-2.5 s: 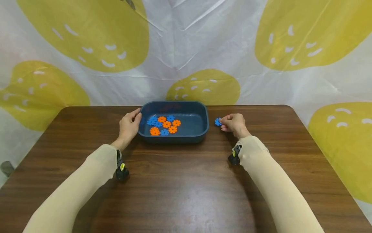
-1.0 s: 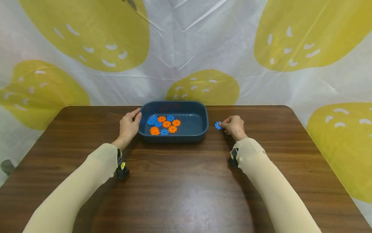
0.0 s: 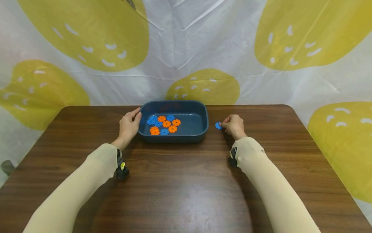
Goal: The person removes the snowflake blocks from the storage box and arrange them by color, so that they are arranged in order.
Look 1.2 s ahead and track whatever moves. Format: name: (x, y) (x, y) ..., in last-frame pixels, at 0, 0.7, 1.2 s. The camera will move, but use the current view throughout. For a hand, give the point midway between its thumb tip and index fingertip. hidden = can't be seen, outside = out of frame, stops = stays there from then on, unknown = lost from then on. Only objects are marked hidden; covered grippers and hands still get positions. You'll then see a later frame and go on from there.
right hand: (221, 125) (222, 119) (211, 106)

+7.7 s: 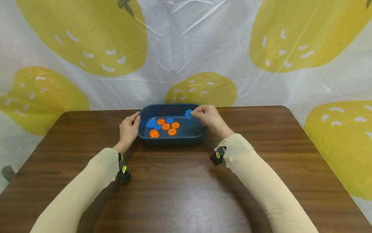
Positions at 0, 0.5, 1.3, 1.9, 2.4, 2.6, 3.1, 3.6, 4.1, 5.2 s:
blue snowflake block: hidden (202, 112) (225, 117) (230, 123) (230, 125) stops

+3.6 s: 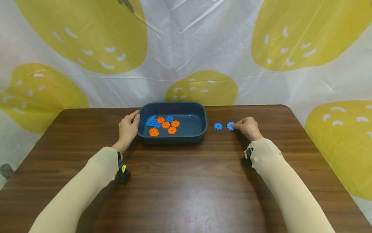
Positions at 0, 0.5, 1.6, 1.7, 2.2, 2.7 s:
right hand: (234, 127) (233, 127) (233, 127) (233, 126) (228, 119) (205, 109)

